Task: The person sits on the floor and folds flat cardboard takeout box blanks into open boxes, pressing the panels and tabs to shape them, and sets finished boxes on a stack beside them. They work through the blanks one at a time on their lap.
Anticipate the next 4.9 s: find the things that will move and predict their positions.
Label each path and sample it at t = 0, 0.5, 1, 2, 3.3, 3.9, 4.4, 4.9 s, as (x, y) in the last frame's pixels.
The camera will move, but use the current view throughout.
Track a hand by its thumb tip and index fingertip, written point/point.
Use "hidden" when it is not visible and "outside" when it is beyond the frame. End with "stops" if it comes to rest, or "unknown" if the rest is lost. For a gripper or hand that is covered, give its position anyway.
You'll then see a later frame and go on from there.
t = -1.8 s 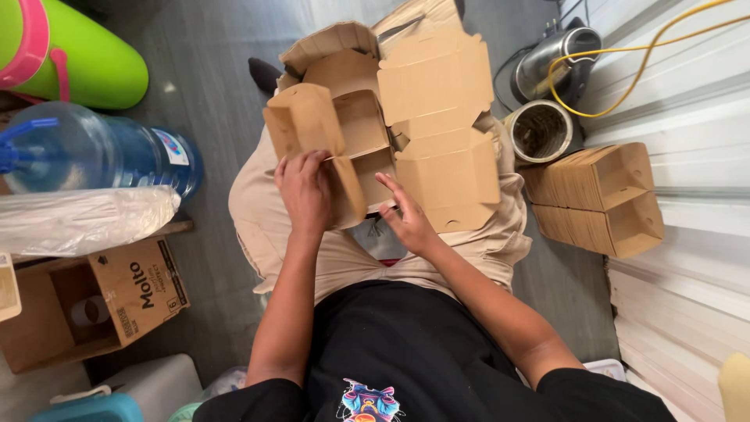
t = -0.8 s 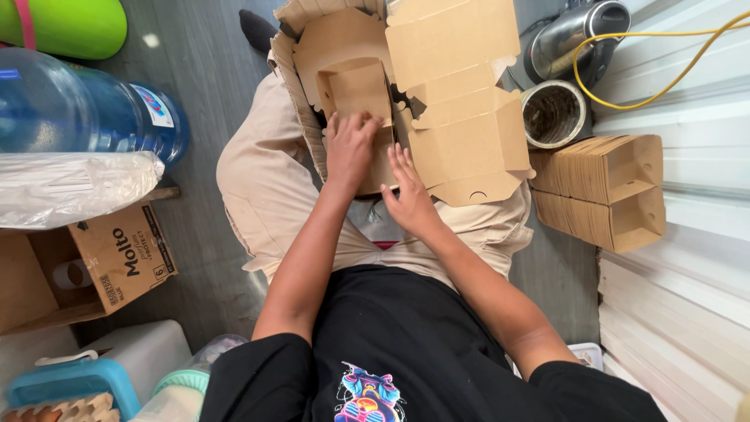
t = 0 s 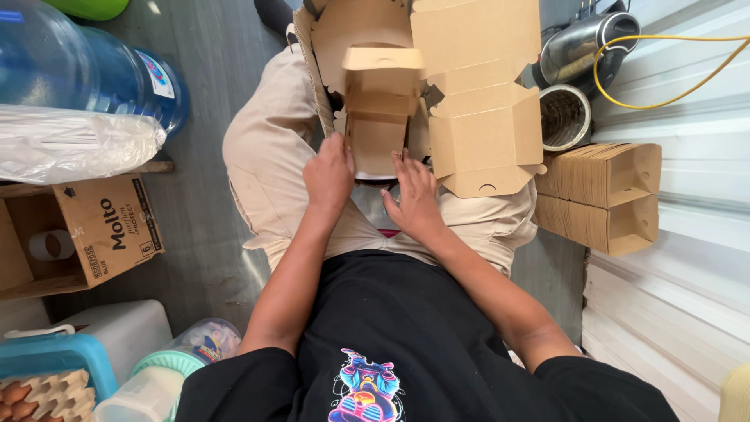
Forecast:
left hand: (348, 144)/(343, 143) (341, 137)/(335, 130) (345, 135)/(337, 127) (353, 121)/(342, 128) (351, 124)/(343, 130) (371, 118)/(370, 79) (387, 103)/(375, 94) (388, 105)/(387, 82)
right hand: (383, 193)/(395, 151) (373, 203)/(387, 149) (368, 197)/(388, 142) (378, 188)/(406, 136) (378, 187)/(404, 132) (378, 188)/(403, 133) (378, 186)/(400, 130) (378, 184)/(399, 127)

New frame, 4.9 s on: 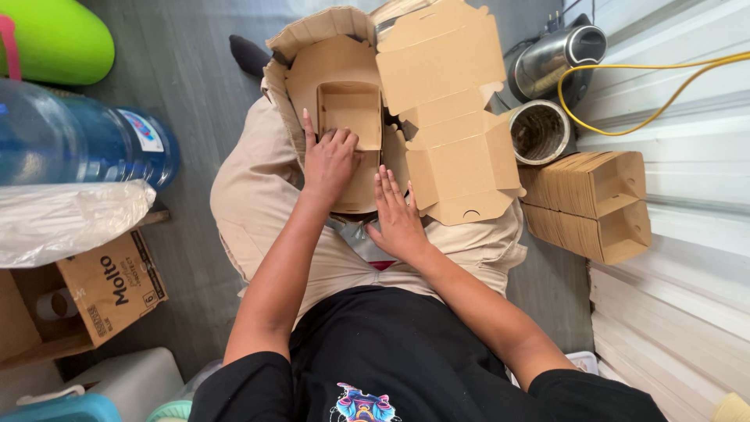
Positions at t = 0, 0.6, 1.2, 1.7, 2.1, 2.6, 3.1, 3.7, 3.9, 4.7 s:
folded brown cardboard takeout box: (353, 145) (354, 149) (350, 160) stops
left hand: (362, 150)/(359, 127) (385, 163)/(391, 110) (386, 202)/(384, 175) (384, 204)/(383, 181) (384, 204)/(380, 183) (383, 204)/(378, 184) (383, 204)/(377, 185) (382, 204)/(378, 186) (382, 205)/(378, 186) (378, 202)/(373, 178)

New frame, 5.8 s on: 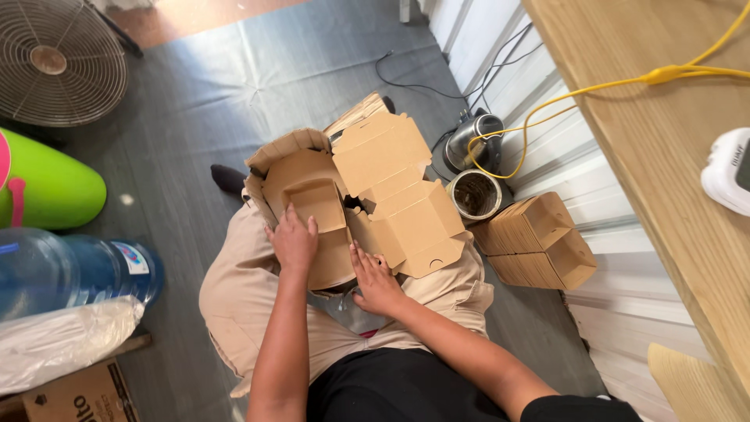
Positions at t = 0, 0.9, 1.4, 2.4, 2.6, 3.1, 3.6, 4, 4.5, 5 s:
left hand: (316, 205)/(286, 187) (357, 261)/(345, 249) (358, 261)/(345, 253) (355, 263)/(344, 261) stops
right hand: (348, 294)/(350, 237) (347, 293)/(349, 238) (347, 292)/(346, 238) (373, 248)/(387, 207) (367, 262)/(383, 215) (375, 244)/(381, 212) stops

